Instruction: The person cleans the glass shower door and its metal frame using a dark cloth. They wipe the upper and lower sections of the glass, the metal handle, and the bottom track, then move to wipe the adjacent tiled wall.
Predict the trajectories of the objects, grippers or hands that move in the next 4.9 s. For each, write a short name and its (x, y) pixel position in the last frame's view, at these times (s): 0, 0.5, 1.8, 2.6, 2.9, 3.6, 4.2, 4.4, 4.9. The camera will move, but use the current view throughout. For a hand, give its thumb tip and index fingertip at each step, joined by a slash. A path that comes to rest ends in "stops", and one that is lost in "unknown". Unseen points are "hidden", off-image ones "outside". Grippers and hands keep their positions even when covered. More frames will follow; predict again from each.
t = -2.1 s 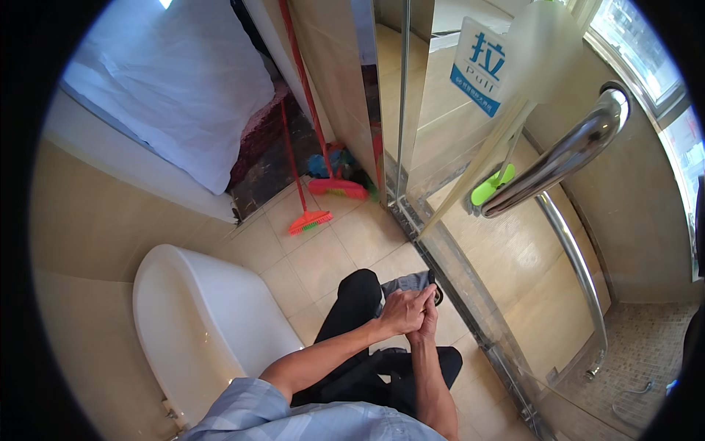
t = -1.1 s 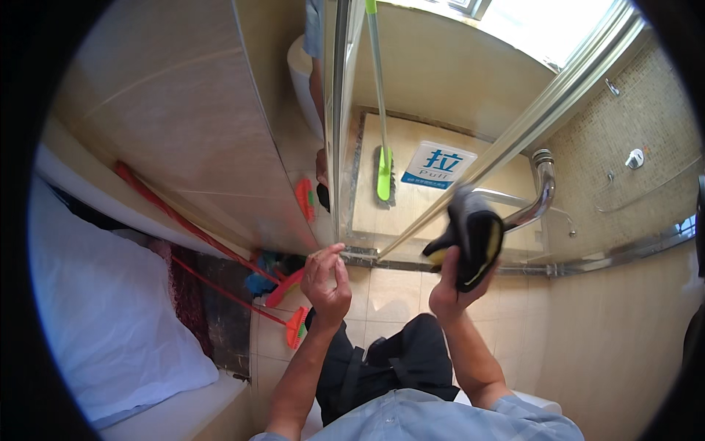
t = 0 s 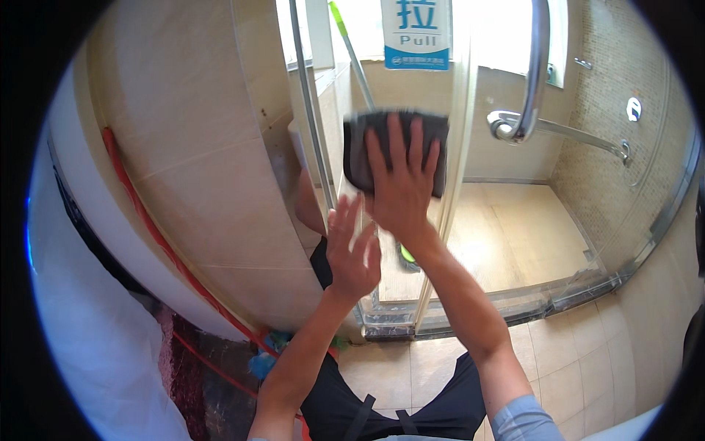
dark grey and yellow cloth: (397, 152) (410, 234) (392, 298) (407, 289) (402, 313) (404, 319) (375, 325) (371, 315) (415, 246)
left hand: (373, 238)/(372, 222) (373, 231)/(371, 215) (361, 312)/(360, 305) (381, 328)/(380, 318) (373, 334)/(372, 323) (378, 336)/(377, 327) (368, 349)/(368, 347) (365, 352)/(363, 350) (377, 339)/(383, 333)
right hand: (367, 176)/(370, 133) (392, 251)/(392, 225) (392, 309)/(375, 299) (397, 303)/(407, 282) (388, 322)/(407, 312) (412, 308)/(411, 307) (379, 315)/(375, 312) (378, 306)/(369, 301) (418, 253)/(415, 234)

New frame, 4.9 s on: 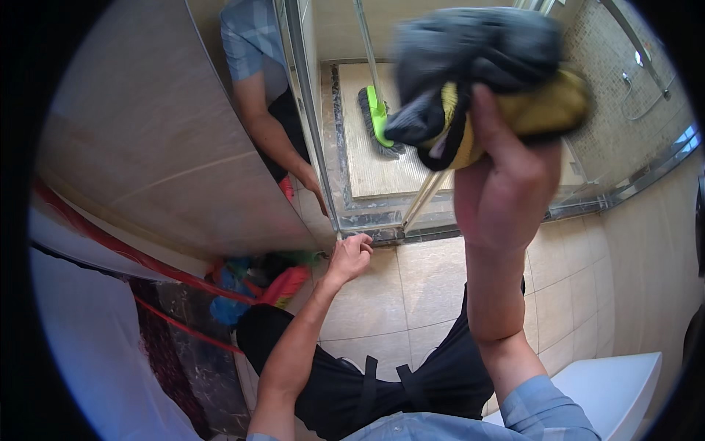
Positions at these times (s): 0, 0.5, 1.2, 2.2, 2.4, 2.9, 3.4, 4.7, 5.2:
dark grey and yellow cloth: (485, 83) (379, 208) (390, 241) (396, 253) (361, 254) (398, 252) (405, 248) (301, 147) hidden
left hand: (364, 251)/(370, 240) (360, 248)/(361, 237) (357, 255)/(358, 247) (390, 279)/(393, 269) (383, 286)/(385, 276) (370, 267)/(374, 258) (376, 274)/(380, 264) (297, 268)/(302, 265) (110, 233)/(82, 229)
right hand: (493, 97)/(482, 60) (372, 224)/(366, 209) (383, 249)/(382, 236) (404, 246)/(398, 244) (365, 246)/(360, 244) (402, 243)/(404, 240) (407, 245)/(405, 244) (305, 192)/(279, 156) unknown

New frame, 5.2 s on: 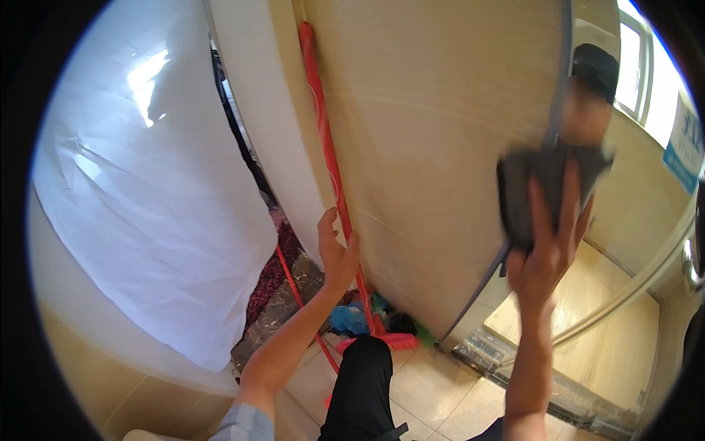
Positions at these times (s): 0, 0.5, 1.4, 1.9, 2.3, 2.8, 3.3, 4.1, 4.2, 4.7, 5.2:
dark grey and yellow cloth: (548, 196) (463, 380) hidden hidden hidden hidden hidden hidden hidden hidden hidden
left hand: (355, 233)/(334, 209) (333, 148)/(313, 145) outside unknown
right hand: (526, 228)/(537, 181) (469, 381)/(466, 381) unknown

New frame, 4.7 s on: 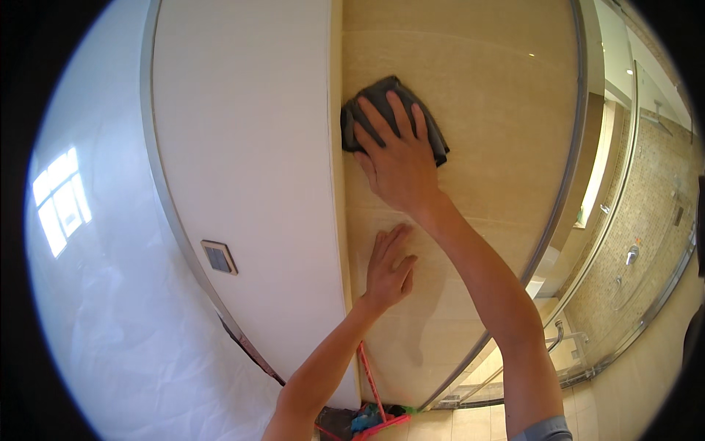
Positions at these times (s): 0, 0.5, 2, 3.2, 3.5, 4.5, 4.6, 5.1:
dark grey and yellow cloth: (392, 121) (409, 196) (494, 127) (549, 101) (524, 210) (509, 242) (494, 233) (390, 222)
left hand: (408, 261)/(412, 258) (394, 281)/(401, 278) (413, 219)/(410, 198) (396, 235)/(402, 234) (389, 237)/(394, 234) (513, 255)/(503, 241) (496, 249)/(482, 231) (391, 238)/(361, 226)
right hand: (361, 154)/(360, 130) (394, 227)/(387, 206) (463, 137)/(480, 110) (521, 104)/(539, 83) (500, 225)/(517, 201) (488, 256)/(497, 235) (471, 249)/(478, 227) (371, 254)/(370, 225)

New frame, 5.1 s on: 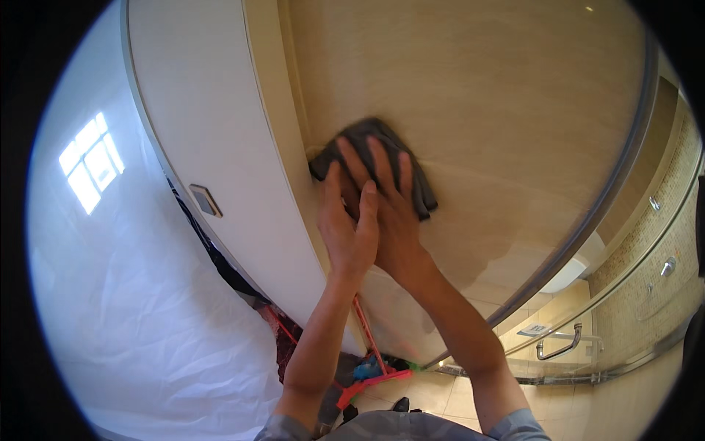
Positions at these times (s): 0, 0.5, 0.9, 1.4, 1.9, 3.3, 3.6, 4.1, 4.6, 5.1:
dark grey and yellow cloth: (372, 165) (363, 242) (416, 278) (490, 263) (388, 246) (541, 221) (501, 278) (459, 326) (464, 321) (474, 310)
left hand: (369, 186)/(339, 168) (364, 262)/(338, 243) (428, 304)/(404, 276) (485, 301)/(482, 268) (402, 271)/(370, 250) (541, 263)/(537, 229) (503, 308)/(505, 285) (452, 335)/(449, 329) (461, 319)/(464, 329) (472, 303)/(469, 317)
right hand: (343, 205)/(344, 168) (338, 269)/(333, 251) (397, 296)/(397, 278) (458, 273)/(479, 256) (370, 276)/(362, 257) (495, 238)/(525, 212) (466, 289)/(495, 272) (441, 340)/(455, 324) (470, 340)/(464, 337) (483, 318)/(474, 315)

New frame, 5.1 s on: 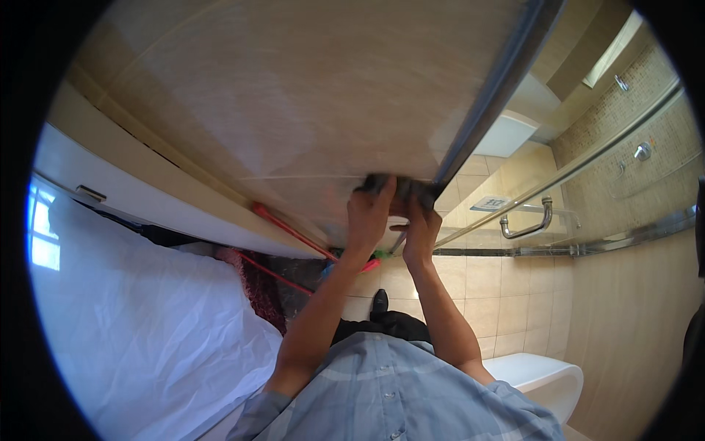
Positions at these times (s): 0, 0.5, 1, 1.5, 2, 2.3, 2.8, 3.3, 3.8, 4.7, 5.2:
dark grey and yellow cloth: (399, 191) (389, 227) (329, 216) (368, 215) (304, 179) (308, 212) (332, 202) (263, 188) (276, 203) (274, 211) (314, 215)
pink-red broom with long red handle: (302, 238) (302, 238) (302, 238) (302, 238) (302, 238) (302, 238) (302, 238) (308, 271) (316, 272) (323, 275) (334, 274)
left hand: (391, 183)/(395, 200) (381, 223)/(383, 221) (317, 212)/(322, 214) (362, 208)/(358, 216) (288, 174)/(291, 201) (298, 208)/(299, 229) (323, 199)/(322, 217) (254, 178)/(258, 202) (268, 198)/(270, 215) (264, 205)/(268, 213) (305, 206)/(311, 221)
right hand: (412, 198)/(402, 196) (394, 230)/(389, 225) (340, 216)/(338, 217) (384, 216)/(377, 215) (325, 183)/(317, 184) (322, 214)/(320, 211) (347, 207)/(343, 205) (284, 229)/(283, 220) (315, 281)/(316, 272) (321, 284)/(318, 272) (332, 284)/(329, 273)

